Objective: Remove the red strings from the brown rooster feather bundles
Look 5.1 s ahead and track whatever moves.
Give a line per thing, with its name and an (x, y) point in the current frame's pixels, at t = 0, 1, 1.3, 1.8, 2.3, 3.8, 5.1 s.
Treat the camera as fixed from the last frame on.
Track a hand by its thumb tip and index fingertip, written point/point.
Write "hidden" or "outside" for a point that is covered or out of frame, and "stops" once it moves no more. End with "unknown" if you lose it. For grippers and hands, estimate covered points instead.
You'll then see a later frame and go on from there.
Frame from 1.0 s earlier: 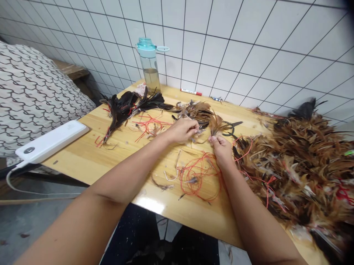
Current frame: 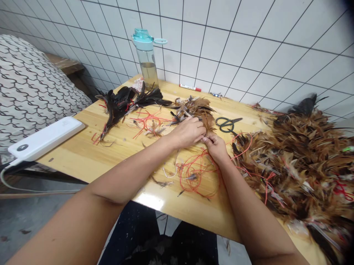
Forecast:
brown feather bundle: (207, 124) (216, 123) (216, 123) (216, 124) stops
left hand: (204, 136)/(201, 136) (199, 131)/(199, 133) (191, 123)/(196, 123) (204, 133)/(204, 135) (203, 134)/(201, 135) (209, 133)/(202, 133) (207, 135)/(204, 134)
right hand: (202, 138)/(203, 142) (209, 132)/(208, 137) (209, 133)/(208, 136) (209, 133)/(208, 138) (208, 135)/(207, 140) (205, 135)/(208, 141) (207, 134)/(210, 142)

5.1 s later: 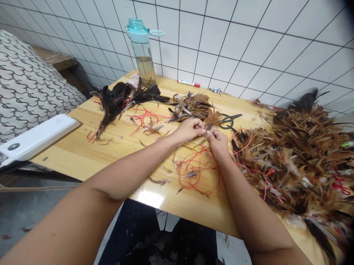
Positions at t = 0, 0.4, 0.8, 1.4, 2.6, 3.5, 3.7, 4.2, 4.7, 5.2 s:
left hand: (206, 132)/(203, 130) (205, 130)/(201, 129) (207, 130)/(203, 130) (204, 138)/(204, 140) (198, 129)/(198, 128) (200, 130)/(198, 132) (200, 129)/(199, 131) (186, 140)/(187, 137) (197, 121)/(193, 121) (201, 129)/(200, 128)
right hand: (206, 131)/(209, 138) (206, 131)/(207, 138) (204, 132)/(204, 134) (208, 129)/(207, 134) (209, 129)/(207, 132) (203, 134)/(205, 139) (201, 134)/(203, 139) (208, 129)/(206, 133) (207, 130)/(206, 134) (201, 134)/(202, 135)

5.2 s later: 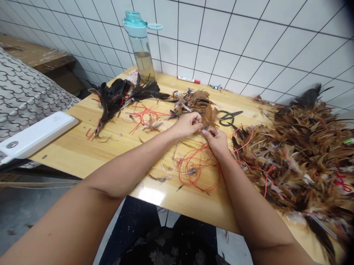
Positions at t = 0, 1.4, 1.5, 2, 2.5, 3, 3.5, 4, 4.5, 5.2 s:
slender dark feather: hidden hidden hidden hidden hidden (185, 127) (194, 123) (194, 131) (197, 126) (201, 119)
left hand: (202, 126)/(201, 125) (197, 123)/(198, 121) (197, 123)/(197, 122) (201, 120)/(197, 119) (204, 128)/(204, 127) (175, 122)/(181, 122) (184, 123)/(187, 123) (193, 128)/(194, 126) (198, 128)/(198, 129) (200, 128)/(200, 129)

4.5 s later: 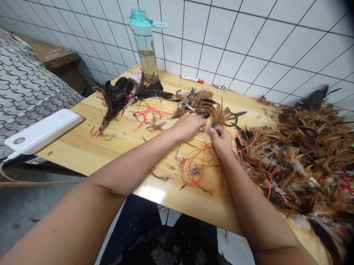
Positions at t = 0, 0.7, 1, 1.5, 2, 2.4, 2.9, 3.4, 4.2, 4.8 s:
brown feather bundle: (220, 116) (214, 119) (215, 117) (223, 118) (221, 117) (217, 119) (218, 119) (222, 117) (212, 119) (212, 119)
slender dark feather: (201, 126) (205, 119) (207, 116) (216, 113) (212, 115) hidden hidden hidden hidden hidden
left hand: (201, 128)/(201, 129) (204, 128)/(204, 129) (202, 115)/(205, 114) (193, 121)/(196, 122) (205, 121)/(204, 120) (207, 125)/(206, 123) (208, 125)/(209, 118) (190, 134)/(192, 131) (200, 127)/(200, 130) (200, 127)/(201, 130)
right hand: (210, 129)/(209, 131) (203, 132)/(205, 135) (207, 129)/(208, 133) (212, 126)/(211, 129) (209, 128)/(210, 130) (206, 130)/(208, 133) (207, 129)/(208, 132) (210, 127)/(211, 128) (204, 132)/(205, 135) (204, 133)/(204, 133)

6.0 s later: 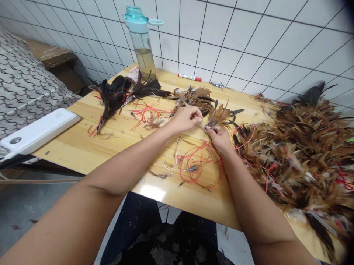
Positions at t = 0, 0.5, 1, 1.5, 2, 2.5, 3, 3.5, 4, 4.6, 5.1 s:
brown feather bundle: (218, 117) (216, 119) (206, 112) (209, 113) (212, 113) (211, 114) (211, 115) (218, 114) (219, 114) (222, 114) (219, 109)
piece of red string: hidden hidden hidden hidden (191, 153) (192, 154) (183, 140) (146, 110) (163, 114) hidden hidden
left hand: (199, 119)/(200, 119) (207, 129)/(204, 130) (205, 124)/(203, 124) (207, 126)/(207, 124) (199, 115)/(200, 111) (181, 158)/(181, 160) (167, 139)/(165, 137) (129, 115)/(132, 114) (154, 105)/(159, 104) (155, 96)/(156, 98) (161, 99)/(162, 101)
right hand: (206, 127)/(203, 128) (207, 131)/(203, 131) (203, 128)/(201, 128) (205, 129)/(202, 133) (208, 127)/(205, 132) (208, 128)/(205, 132) (208, 129)/(207, 134) (211, 127)/(210, 132) (212, 127)/(211, 133) (213, 126)/(211, 132) (208, 119)/(208, 127)

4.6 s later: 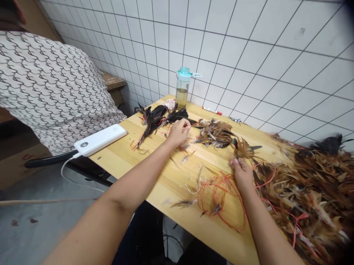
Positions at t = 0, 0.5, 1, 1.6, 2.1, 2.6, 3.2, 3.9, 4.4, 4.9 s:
brown feather bundle: (242, 149) (242, 146) (226, 139) (226, 138) (228, 139) (224, 139) (221, 140) (222, 140) (232, 140) (228, 139)
left hand: (189, 127)/(189, 128) (194, 131)/(195, 132) (196, 146)/(197, 148) (195, 140)/(195, 140) (208, 134)/(205, 136) (218, 147)/(212, 148) (215, 150)/(211, 148) (216, 150)/(213, 154) (205, 141)/(208, 140) (203, 144)/(203, 146)
right hand: (234, 159)/(231, 164) (232, 153)/(230, 160) (221, 148)/(220, 155) (222, 148)/(218, 155) (223, 148)/(218, 154) (220, 149)/(215, 155) (215, 151)/(213, 157) (215, 151)/(213, 156) (227, 146)/(224, 152) (224, 148)/(220, 154)

